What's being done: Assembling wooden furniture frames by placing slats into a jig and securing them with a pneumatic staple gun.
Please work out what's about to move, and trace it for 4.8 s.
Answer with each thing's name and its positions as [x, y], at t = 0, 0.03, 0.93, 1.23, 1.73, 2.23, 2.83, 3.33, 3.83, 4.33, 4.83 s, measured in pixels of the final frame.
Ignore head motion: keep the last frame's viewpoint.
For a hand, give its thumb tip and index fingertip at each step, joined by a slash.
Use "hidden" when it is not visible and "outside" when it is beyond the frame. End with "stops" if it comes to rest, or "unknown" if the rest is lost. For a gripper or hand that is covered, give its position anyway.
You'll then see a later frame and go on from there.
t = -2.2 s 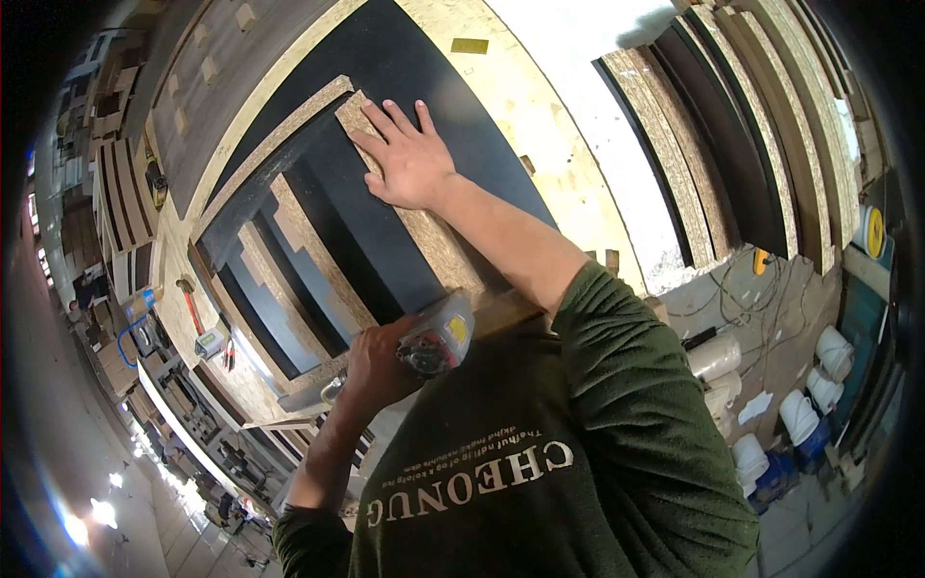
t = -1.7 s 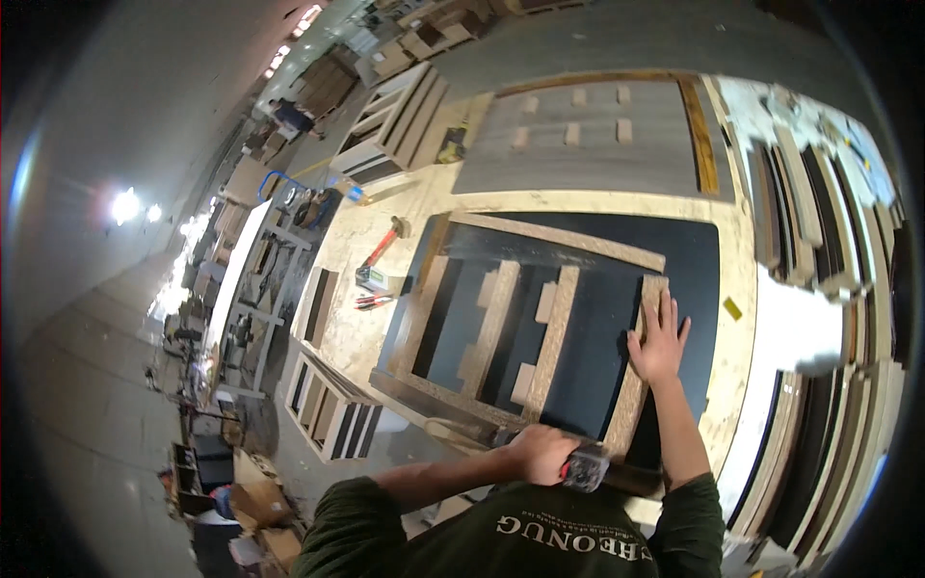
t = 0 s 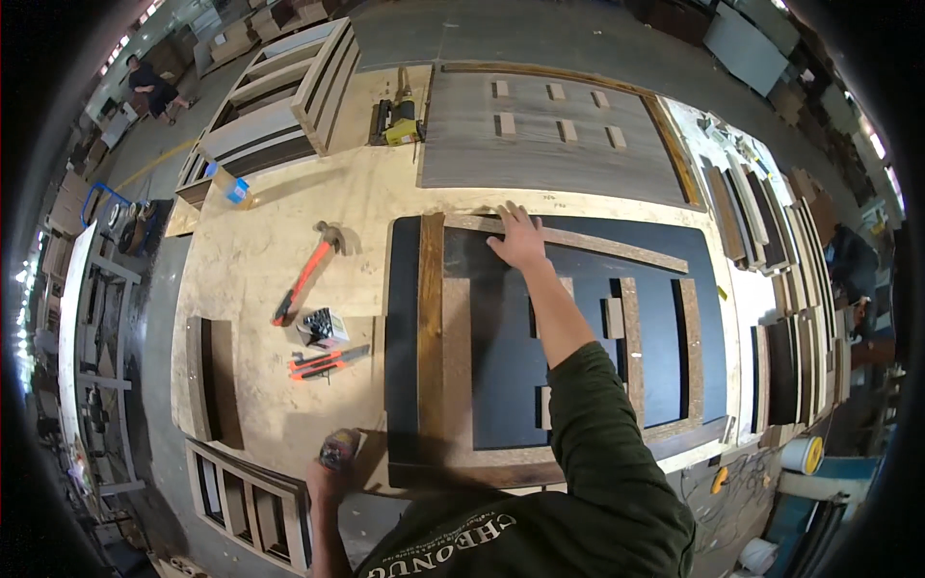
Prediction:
grey and red pneumatic staple gun: [338, 452] [339, 452] [330, 434] [400, 294] [414, 268] [420, 263] [420, 265] [418, 266] [461, 253] [519, 247] [524, 252]
long particleboard strip: [572, 240] [573, 242] [568, 268] [566, 272] [568, 272] [568, 271] [567, 272] [554, 271] stops
left hand: [348, 460]/[337, 459] [351, 460]/[340, 459] [344, 450]/[333, 436] [397, 318]/[387, 305] [406, 289]/[400, 281] [415, 282]/[410, 270] [414, 289]/[407, 281] [415, 287]/[416, 275] [461, 274]/[454, 271] [514, 265]/[505, 261] [514, 270]/[504, 265]
right hand: [497, 240]/[508, 209] [491, 238]/[501, 207] [469, 289]/[479, 261] [465, 291]/[477, 263] [463, 292]/[477, 265] [464, 292]/[476, 265] [462, 292]/[475, 266] [464, 296]/[472, 252] [553, 297]/[562, 257] stops

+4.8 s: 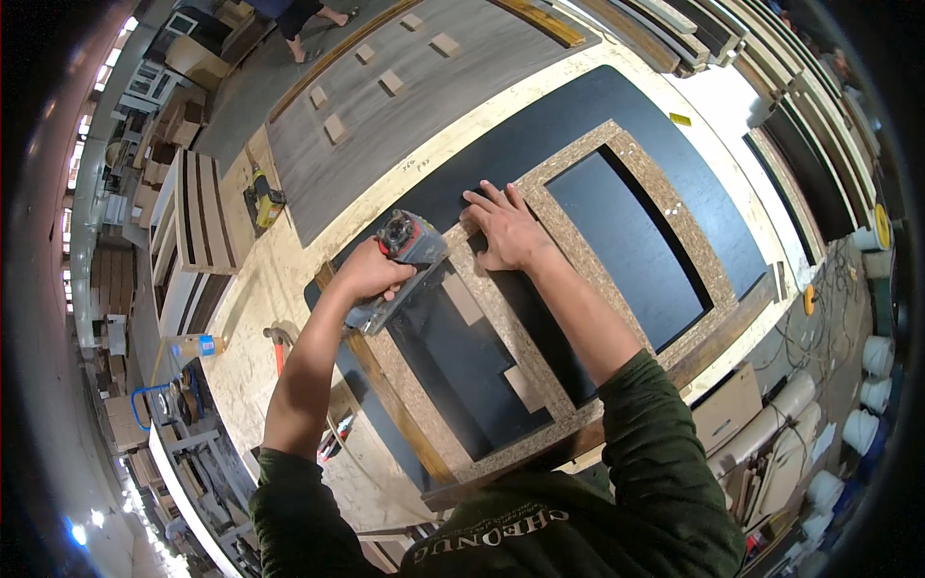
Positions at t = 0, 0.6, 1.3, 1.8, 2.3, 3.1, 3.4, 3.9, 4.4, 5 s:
grey and red pneumatic staple gun: [408, 247] [418, 234] [435, 496] [510, 492] [472, 238] [483, 206] [485, 206] [495, 231] [612, 319] [589, 306]
long particleboard strip: [477, 221] [476, 220] [474, 219] [483, 207] [500, 200] [510, 193] [515, 191] [513, 189] [500, 198] [500, 198]
left hand: [410, 273]/[396, 276] [424, 261]/[413, 264] [450, 510]/[433, 500] [523, 491]/[519, 490] [485, 265]/[469, 260] [492, 228]/[485, 212] [494, 232]/[486, 213] [507, 247]/[490, 236] [617, 330]/[597, 319] [604, 315]/[581, 314]

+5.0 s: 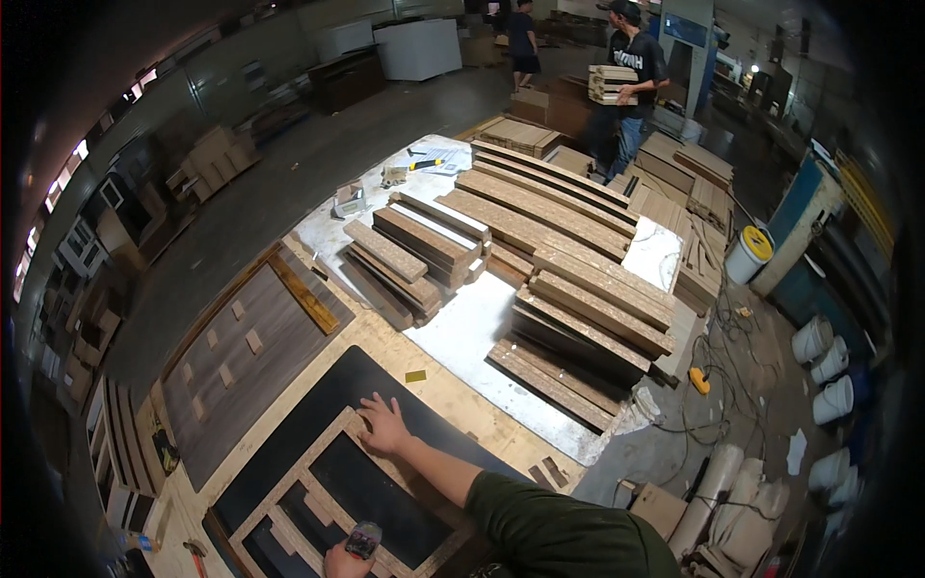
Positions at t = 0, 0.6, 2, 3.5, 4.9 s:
grey and red pneumatic staple gun: [361, 542] [354, 539] hidden [364, 543] [310, 432]

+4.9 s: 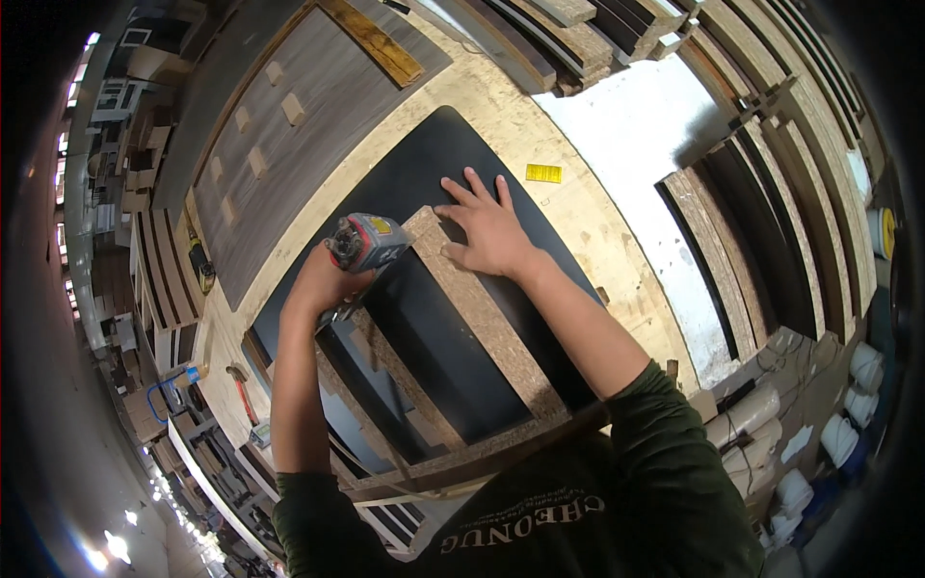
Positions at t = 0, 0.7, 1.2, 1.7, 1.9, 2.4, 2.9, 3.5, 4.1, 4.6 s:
grey and red pneumatic staple gun: [364, 246] [366, 240] [370, 239] [373, 237] [372, 239] [371, 237] [375, 236] [386, 230] [379, 232] [369, 237]
left hand: [370, 277]/[359, 262] [369, 267]/[361, 260] [374, 266]/[364, 265] [377, 266]/[365, 262] [377, 266]/[367, 263] [380, 263]/[370, 258] [387, 261]/[374, 259] [396, 258]/[384, 259] [388, 260]/[373, 262] [373, 265]/[361, 267]
right hand: [453, 250]/[442, 210] [431, 260]/[445, 220] [445, 248]/[448, 222] [438, 256]/[449, 218] [440, 253]/[449, 218] [448, 250]/[445, 220] [452, 245]/[453, 216] [461, 241]/[463, 215] [451, 235]/[435, 191] [447, 238]/[432, 202]

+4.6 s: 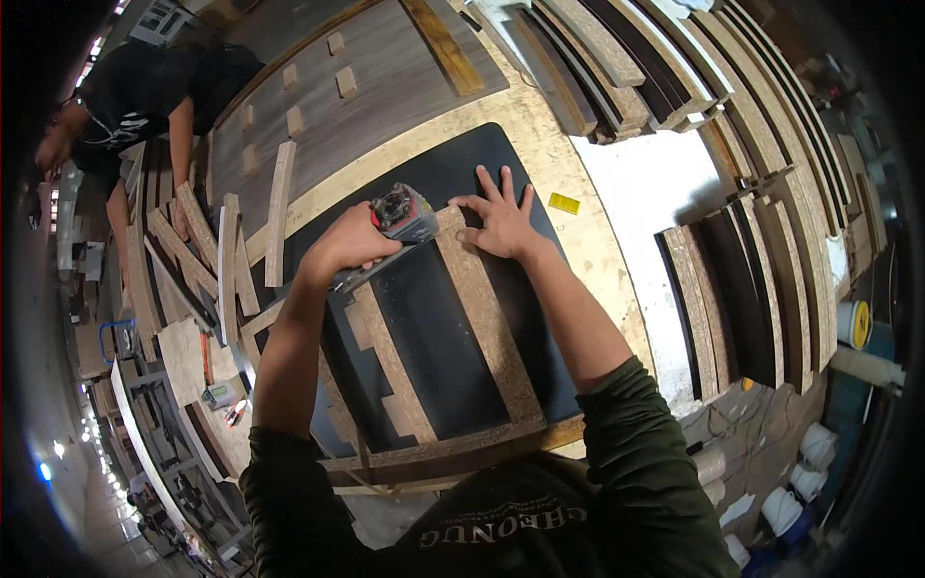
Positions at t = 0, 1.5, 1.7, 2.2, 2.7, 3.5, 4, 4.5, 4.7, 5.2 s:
grey and red pneumatic staple gun: [399, 217] [411, 211] [418, 211] [354, 408] [283, 472] [260, 463] stops
long particleboard strip: [341, 269] [341, 269] [341, 269] [341, 269] [341, 269] [338, 267] [332, 270] [238, 266] [163, 263] [315, 386]
ladder-shaped particleboard frame: [379, 361] [379, 361] [379, 361] [379, 361] [379, 361] [386, 336] [391, 344] [321, 348] [258, 340] [318, 359]
left hand: [395, 244]/[381, 244] [406, 238]/[396, 234] [413, 236]/[400, 235] [364, 422]/[346, 405] [298, 477]/[291, 469] [289, 354]/[272, 345] [289, 338]/[262, 331] [220, 352]/[191, 355] [166, 369]/[137, 378] [233, 411]/[202, 412]
right hand: [462, 240]/[457, 204] [460, 239]/[453, 205] [462, 239]/[456, 204] [479, 229]/[471, 188] [508, 243]/[515, 200] [524, 304]/[556, 256] [526, 308]/[555, 274] [522, 293]/[554, 262] [536, 261]/[587, 226] [554, 287]/[585, 235]

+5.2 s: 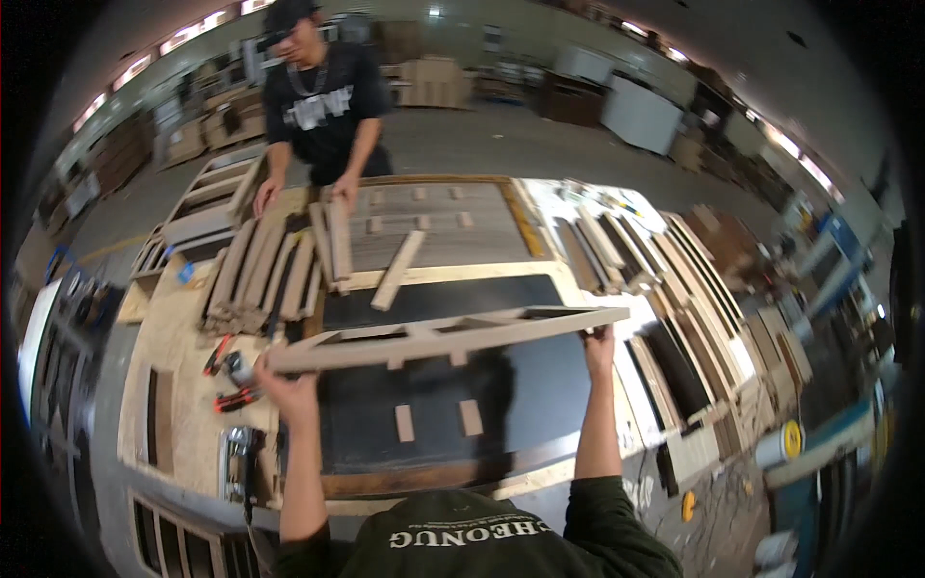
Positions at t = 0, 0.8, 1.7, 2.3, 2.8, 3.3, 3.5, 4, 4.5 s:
grey and red pneumatic staple gun: [240, 460] [240, 460] [240, 460] [240, 460] [240, 460] [240, 460] [233, 458] [214, 453] [197, 448]
long particleboard strip: [460, 341] [464, 452] [454, 455] [452, 455] [453, 458] [463, 457] stops
ladder-shaped particleboard frame: [455, 334] [441, 386] [434, 388] [432, 385] [429, 387] [440, 390] stops
left hand: [308, 364]/[267, 347] [331, 449]/[308, 426] [331, 453]/[317, 433] [331, 455]/[316, 433] [333, 458]/[312, 440] [240, 475]/[230, 467] [263, 440]/[250, 430] [293, 434]/[284, 424] [215, 467]/[217, 464]
right hand: [582, 334]/[597, 308] [556, 400]/[561, 393] [547, 409]/[560, 392] [547, 409]/[562, 390] [548, 412]/[561, 393] [389, 469]/[385, 442] [358, 480]/[356, 458] [357, 482]/[355, 458] [347, 482]/[339, 459]

